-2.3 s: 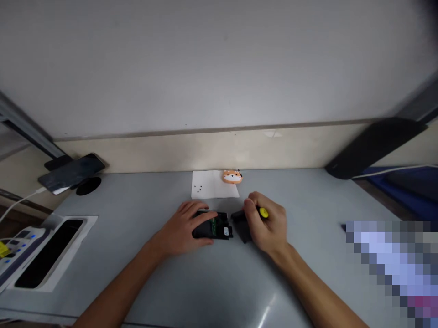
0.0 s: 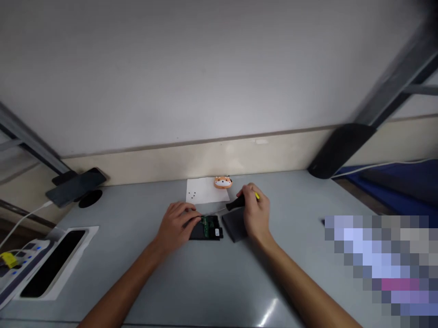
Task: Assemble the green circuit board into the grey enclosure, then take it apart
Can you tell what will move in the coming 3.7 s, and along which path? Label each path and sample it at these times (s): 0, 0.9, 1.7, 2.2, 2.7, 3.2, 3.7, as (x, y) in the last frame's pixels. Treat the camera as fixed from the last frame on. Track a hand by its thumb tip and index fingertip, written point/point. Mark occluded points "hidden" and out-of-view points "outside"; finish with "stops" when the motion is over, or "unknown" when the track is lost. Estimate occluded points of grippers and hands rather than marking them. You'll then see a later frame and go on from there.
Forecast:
black and yellow screwdriver: (241, 201) (261, 189) (250, 195) (244, 196) (238, 191) (249, 187) (231, 198)
green circuit board: (210, 227) (207, 227) (210, 221) (224, 265) (221, 259) stops
grey enclosure cover with red lettering: (235, 225) (235, 225) (235, 225) (235, 225) (230, 216) stops
flat grey enclosure base: (201, 229) (200, 229) (201, 223) (198, 219) stops
left hand: (198, 217)/(201, 217) (215, 199)/(216, 196) (211, 232)/(214, 210) (232, 295)/(236, 255) (187, 209)/(194, 207) (185, 209)/(191, 207) (189, 212)/(193, 209)
right hand: (246, 186)/(240, 199) (271, 178)/(261, 185) (256, 185)/(250, 193) (250, 181)/(244, 191) (245, 181)/(240, 189) (253, 178)/(249, 184) (235, 183)/(231, 195)

